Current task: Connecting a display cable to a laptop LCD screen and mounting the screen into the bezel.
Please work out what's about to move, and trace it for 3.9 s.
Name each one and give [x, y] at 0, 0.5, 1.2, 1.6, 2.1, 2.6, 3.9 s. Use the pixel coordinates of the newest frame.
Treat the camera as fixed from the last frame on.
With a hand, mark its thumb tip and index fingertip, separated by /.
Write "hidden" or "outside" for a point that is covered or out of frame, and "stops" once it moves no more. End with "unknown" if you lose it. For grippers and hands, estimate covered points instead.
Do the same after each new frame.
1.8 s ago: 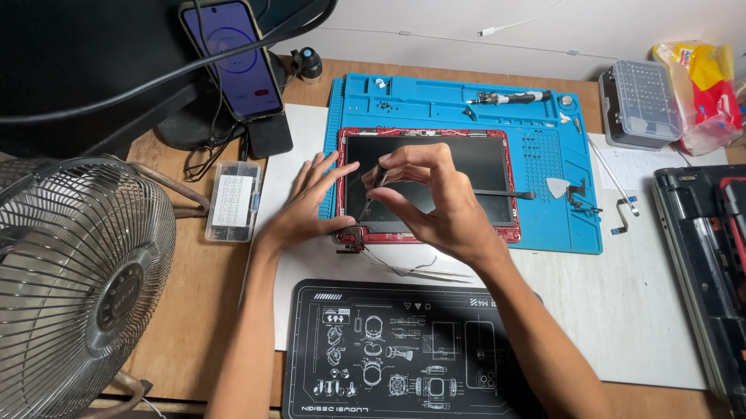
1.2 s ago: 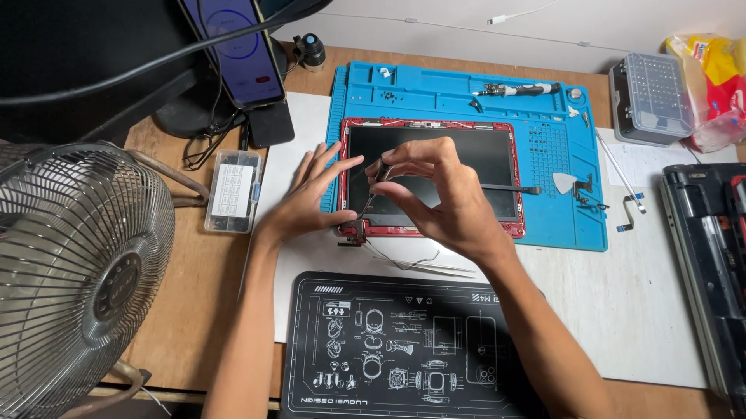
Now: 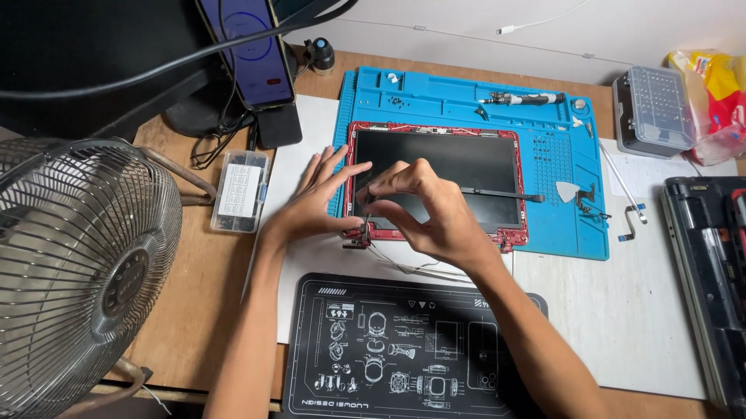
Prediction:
black precision screwdriver: [369, 199] [368, 198] [376, 197] [369, 198] [391, 178] [395, 174] [396, 169]
left hand: [367, 233]/[365, 168] [364, 233]/[364, 170] [370, 234]/[365, 171] [368, 234]/[367, 171] [365, 227]/[367, 210] [366, 218]/[361, 211] [369, 215]/[360, 206]
right hand: [374, 210]/[377, 191] [369, 210]/[372, 197] [371, 208]/[378, 190] [375, 206]/[375, 184] [393, 186]/[409, 157] [399, 184]/[416, 154] [400, 174]/[416, 146]

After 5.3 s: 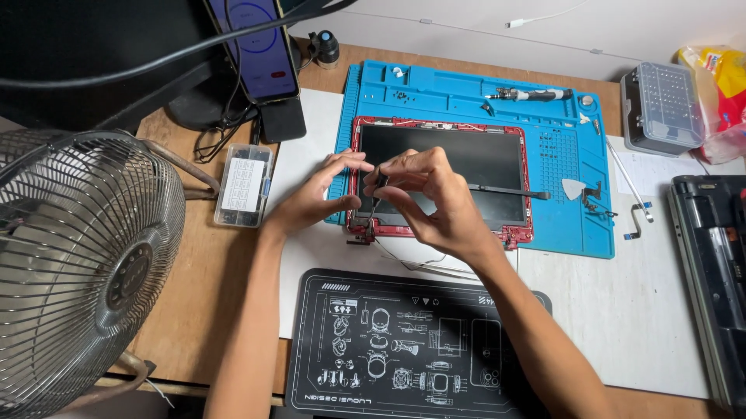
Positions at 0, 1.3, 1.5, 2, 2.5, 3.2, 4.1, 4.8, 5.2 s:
black precision screwdriver: [379, 187] [384, 192] [375, 194] [375, 193] [380, 195] [379, 192] [549, 146] [539, 143] [547, 143]
left hand: [365, 202]/[374, 169] [373, 200]/[374, 173] [372, 202]/[373, 174] [371, 198]/[372, 175] [371, 197]/[373, 173] [372, 194]/[373, 173] [355, 165]/[362, 150] [354, 148]/[356, 128] [412, 148]/[408, 136]
right hand: [378, 195]/[386, 171] [379, 207]/[390, 192] [383, 201]/[385, 189] [369, 212]/[376, 192] [375, 215]/[385, 200] [377, 202]/[380, 176] [533, 153]/[534, 155] [524, 150]/[519, 160] [524, 145]/[528, 158]

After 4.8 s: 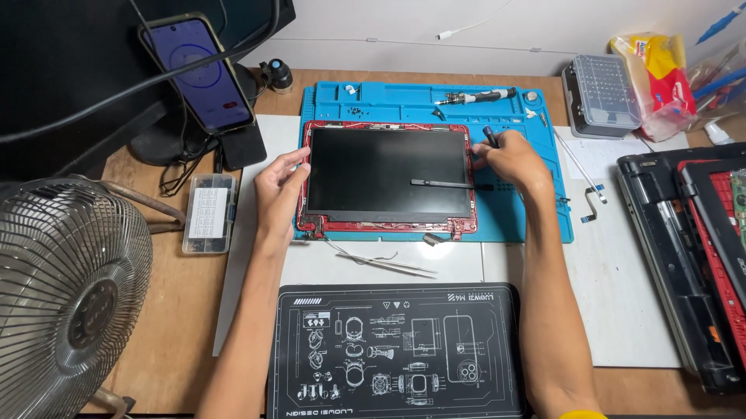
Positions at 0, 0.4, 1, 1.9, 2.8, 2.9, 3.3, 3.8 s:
black precision screwdriver: [492, 140] [498, 139] [497, 144] [490, 156] [505, 215] [507, 212] [577, 204] [594, 210]
black flat pry tool: [452, 184] [452, 184] [454, 184] [463, 199] [485, 194] [487, 193] [563, 166] [572, 179]
left hand: [310, 164]/[310, 145] [368, 158]/[364, 148] [423, 167]/[419, 155] [436, 192]/[437, 191] [449, 185]/[462, 181] [457, 180]/[465, 177] [447, 184]/[471, 169] [444, 185]/[461, 182]
right hand: [479, 148]/[476, 158] [477, 143]/[484, 155] [471, 149]/[476, 158] [472, 162]/[476, 166] [502, 217]/[494, 199] [506, 212]/[498, 199] [578, 209]/[579, 194] [576, 211]/[588, 213]

